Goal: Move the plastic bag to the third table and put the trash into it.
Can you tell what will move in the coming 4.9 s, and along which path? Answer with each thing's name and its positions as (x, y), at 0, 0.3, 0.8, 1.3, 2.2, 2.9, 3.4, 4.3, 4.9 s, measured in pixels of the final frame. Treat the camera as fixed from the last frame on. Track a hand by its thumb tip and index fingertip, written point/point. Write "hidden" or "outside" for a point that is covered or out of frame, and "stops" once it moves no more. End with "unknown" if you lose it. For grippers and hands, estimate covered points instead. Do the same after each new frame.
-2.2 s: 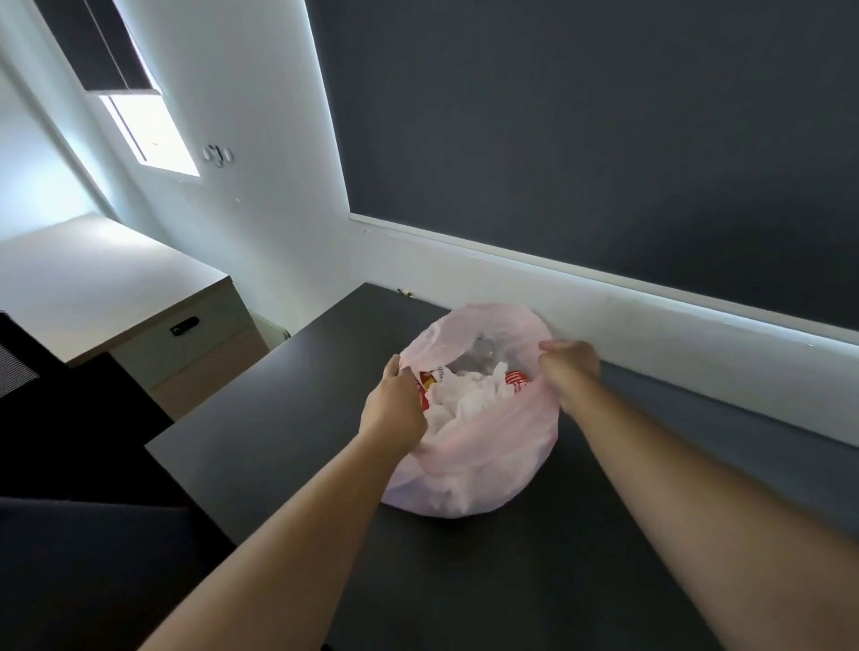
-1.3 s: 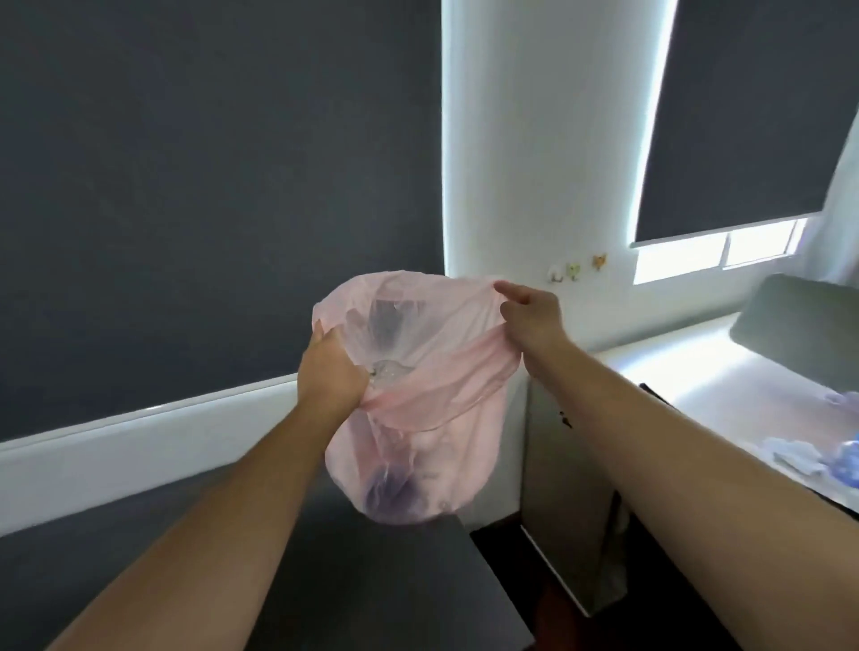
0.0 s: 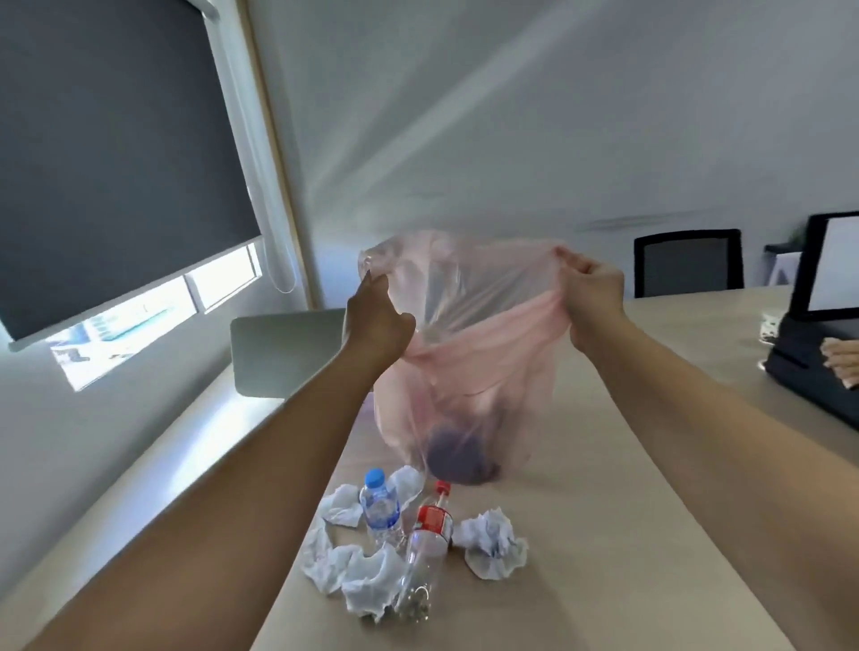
pink plastic bag: (463, 360) (556, 402) (595, 472) (583, 472) (583, 472) (583, 472) (599, 464) (610, 481) (574, 457)
clear bottle with red cap: (425, 550) (425, 550) (425, 550) (425, 550) (430, 494) (520, 394) (596, 432) (618, 466) (618, 466)
crumpled white paper ball: (491, 542) (491, 542) (491, 542) (491, 542) (458, 502) hidden hidden hidden hidden
left hand: (401, 314)/(389, 281) (505, 371)/(498, 343) (552, 470)/(546, 432) (467, 461)/(460, 442) (454, 507)/(409, 470) (538, 417)/(509, 375) (619, 446)/(577, 409) (562, 463)/(550, 425) (494, 422)/(517, 399)
right hand: (557, 269)/(550, 252) (632, 336)/(625, 314) (673, 444)/(647, 424) (506, 432)/(496, 429) (470, 515)/(469, 513) (587, 429)/(604, 407) (654, 419)/(641, 394) (662, 414)/(653, 387) (675, 405)/(671, 369)

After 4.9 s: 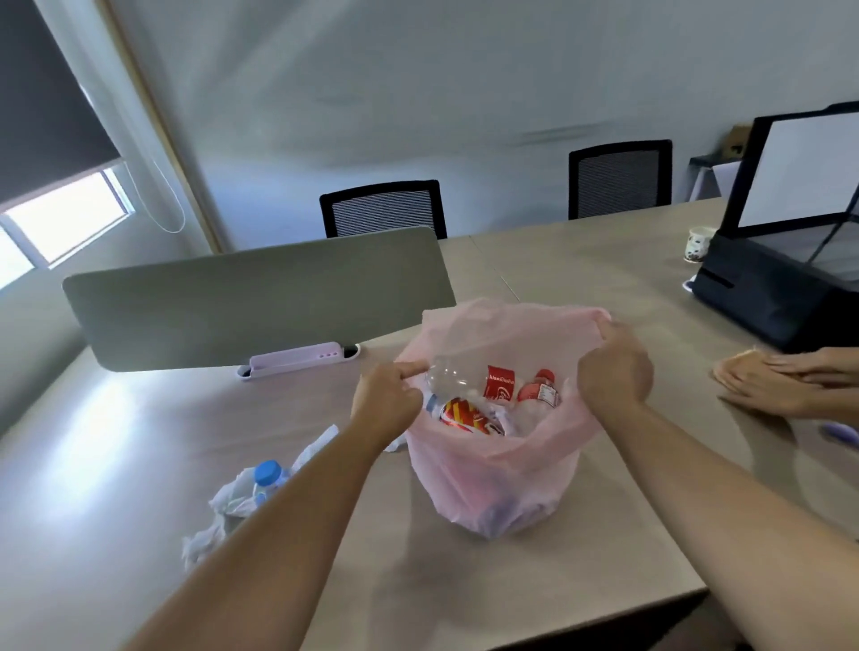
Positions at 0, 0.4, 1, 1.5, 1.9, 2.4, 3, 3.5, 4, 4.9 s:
pink plastic bag: (499, 419) (502, 436) stops
small crumpled white tissue: (396, 442) (396, 442) (396, 442) (396, 442) (374, 437) (349, 432) (322, 370) (485, 312) hidden hidden
crumpled white tissue: (315, 447) (315, 447) (315, 447) (315, 447) (315, 447) (311, 453) (308, 392) (472, 327) hidden hidden
long twisted white tissue: (232, 498) (232, 498) (232, 498) (232, 498) (232, 498) (248, 501) (187, 425) (424, 285) (515, 300) hidden
left hand: (403, 395)/(431, 362) (411, 466)/(408, 387) (439, 450)/(441, 376) (223, 409)/(230, 388) (227, 534)/(218, 470) (251, 529)/(249, 494) (162, 435)/(184, 431) (390, 293)/(414, 288) (491, 309)/(508, 302) (289, 408)/(290, 382)
right hand: (609, 354)/(606, 311) (592, 383)/(597, 327) (570, 398)/(575, 375) (388, 387)/(380, 382) (362, 443)/(363, 412) (320, 479)/(319, 456) (337, 376)/(326, 381) (501, 322)/(487, 321) (543, 411)/(551, 416) (374, 404)/(362, 390)

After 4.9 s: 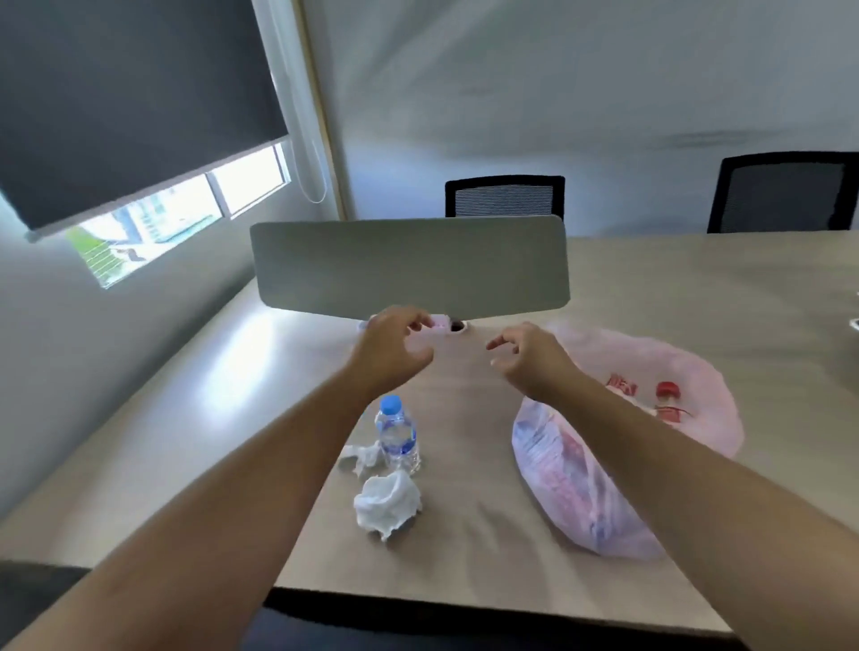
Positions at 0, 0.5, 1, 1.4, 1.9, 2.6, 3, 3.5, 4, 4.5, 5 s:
pink plastic bag: (624, 436) (624, 436) (624, 436) (624, 436) (624, 436) (614, 449) (609, 413) (467, 363) (411, 417) (437, 429) (445, 452)
small bottle with blue cap: (397, 435) (391, 435) (412, 419) (533, 304) (615, 404) hidden hidden (414, 411) stops
large crumpled white tissue: (388, 502) (388, 502) (370, 477) (426, 367) (540, 367) (632, 387) (601, 368) (601, 368) hidden hidden hidden
left hand: (431, 347)/(432, 327) (371, 492)/(348, 428) (354, 460)/(360, 466) (416, 355)/(424, 354) (523, 352)/(531, 354) (616, 374)/(611, 364) (514, 359)/(511, 339) (395, 360)/(375, 313) (333, 470)/(287, 407) (386, 502)/(322, 423) (368, 551)/(297, 465)
right hand: (499, 362)/(487, 350) (385, 422)/(374, 402) (420, 391)/(406, 386) (555, 282)/(545, 268) (630, 410)/(636, 391) (714, 388)/(698, 362) (755, 354)/(722, 347) (570, 345)/(570, 300) (487, 393)/(483, 332) (527, 405)/(508, 345) (486, 460)/(474, 395)

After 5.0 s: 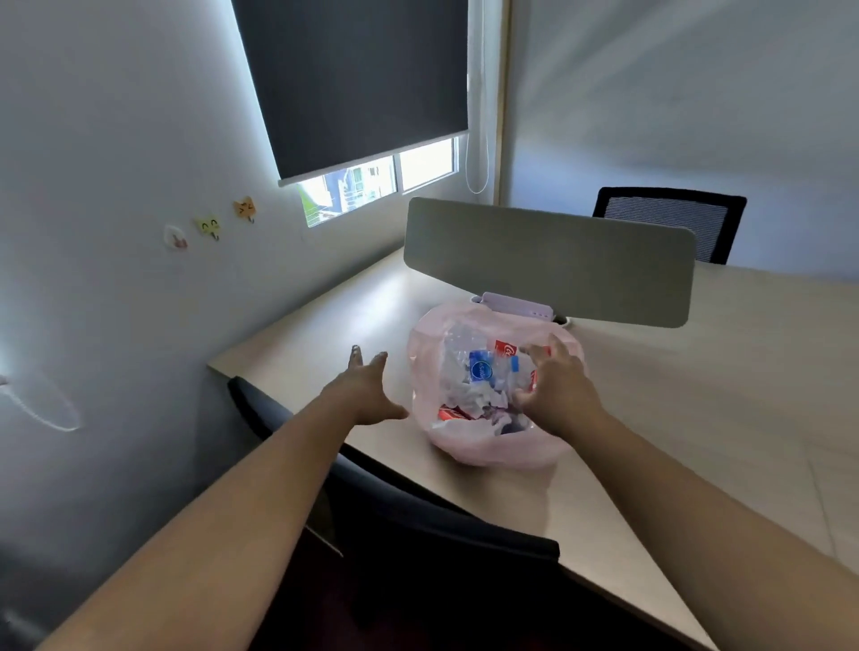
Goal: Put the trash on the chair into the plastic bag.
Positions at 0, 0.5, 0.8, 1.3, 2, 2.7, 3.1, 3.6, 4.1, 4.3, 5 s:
black mesh office chair: (416, 537) (417, 560) (341, 603) (183, 645) outside stops
wrinkled white tissue: hidden hidden outside outside outside outside outside outside (319, 571) (317, 527) (511, 327)
flat folded white tissue: hidden hidden hidden hidden (293, 626) (293, 626) (293, 626) (284, 640) (301, 590) (297, 548) (483, 344)
white tissue scrap: hidden hidden hidden hidden outside outside outside outside outside (290, 600) (448, 341)
left hand: (408, 411)/(384, 347) (330, 487)/(320, 504) (195, 517)/(214, 536) outside/(49, 581) (263, 596)/(267, 579) outside outside outside outside (292, 625)/(291, 631) (437, 359)/(442, 352)
right hand: (510, 389)/(520, 342) (397, 552)/(379, 553) outside/(235, 637) outside (324, 602)/(322, 603) outside (325, 600)/(329, 597) outside (320, 565)/(316, 563) (323, 523)/(317, 522) (513, 333)/(507, 333)

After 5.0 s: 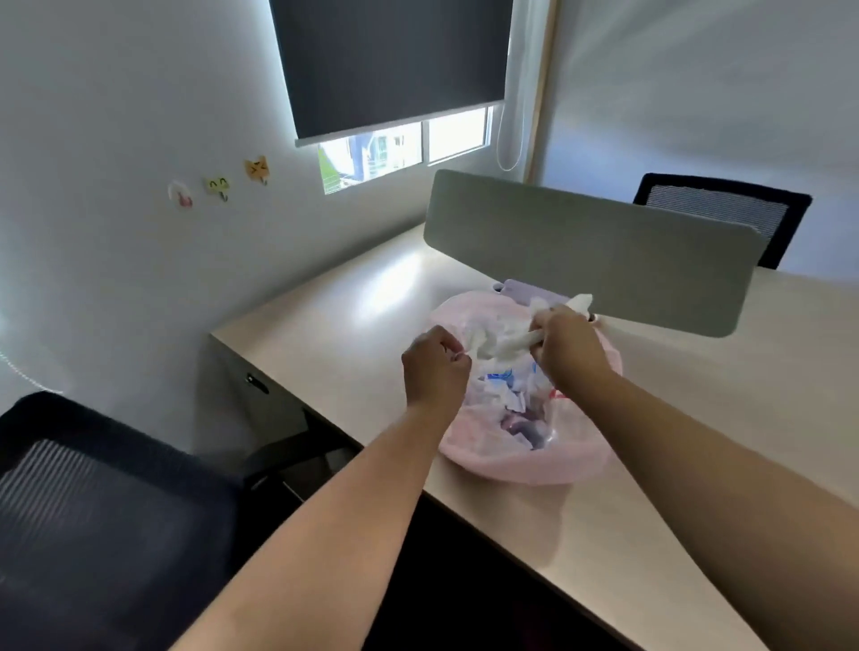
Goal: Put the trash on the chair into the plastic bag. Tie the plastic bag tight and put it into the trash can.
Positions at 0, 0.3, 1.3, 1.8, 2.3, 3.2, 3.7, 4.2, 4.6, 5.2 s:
pink plastic bag: (521, 403) (521, 403) (521, 403) (521, 403) (521, 403) (521, 403) (521, 403) (534, 422) (543, 400) (529, 401)
black mesh office chair: (107, 537) (107, 537) outside outside outside outside (249, 357) stops
wrinkled white tissue: (544, 329) (539, 400) hidden hidden hidden hidden hidden hidden hidden hidden
flat folded white tissue: (507, 344) (529, 396) hidden hidden hidden hidden hidden hidden hidden hidden
white tissue scrap: (474, 346) (520, 390) hidden hidden hidden hidden hidden hidden hidden hidden
left hand: (455, 358)/(460, 351) (505, 397)/(499, 373) outside outside/(25, 620) (218, 649)/(266, 594) (417, 568)/(419, 515) (439, 417)/(439, 396) (449, 357)/(400, 324) (454, 300)/(460, 298) (381, 273)/(380, 270)
right hand: (545, 335)/(537, 334) (545, 393)/(529, 359) outside outside outside (496, 617)/(504, 596) (531, 419)/(531, 410) (610, 370)/(647, 389) (599, 334)/(596, 327) (700, 321)/(707, 305)

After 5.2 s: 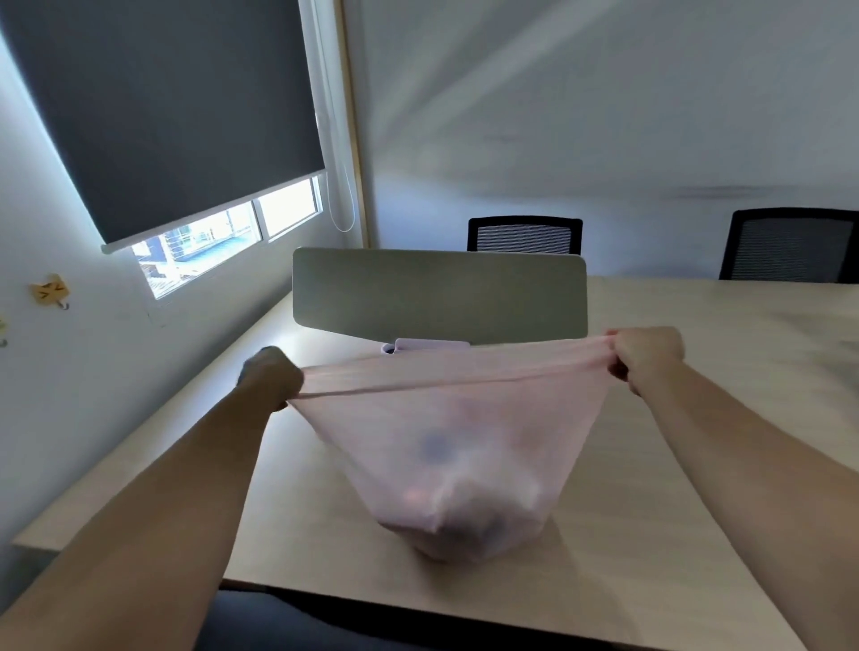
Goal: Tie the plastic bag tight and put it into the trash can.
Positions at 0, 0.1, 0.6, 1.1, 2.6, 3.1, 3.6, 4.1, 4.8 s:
pink plastic bag: (456, 450) (459, 451) (466, 448) (472, 458) (482, 481) (475, 492) (453, 496) (465, 501) (475, 503)
left hand: (293, 385)/(293, 383) (283, 391)/(285, 386) (292, 374)/(289, 368) (316, 354)/(308, 352) (410, 408)/(416, 398) (391, 404)/(406, 401) (410, 407)/(399, 405) (446, 394)/(447, 417) (432, 392)/(465, 395)
right hand: (603, 347)/(602, 333) (625, 358)/(627, 344) (637, 339)/(640, 340) (423, 413)/(429, 319) (442, 468)/(442, 443) (491, 407)/(582, 397) (490, 401)/(484, 407) (496, 420)/(482, 399) (496, 453)/(481, 436)

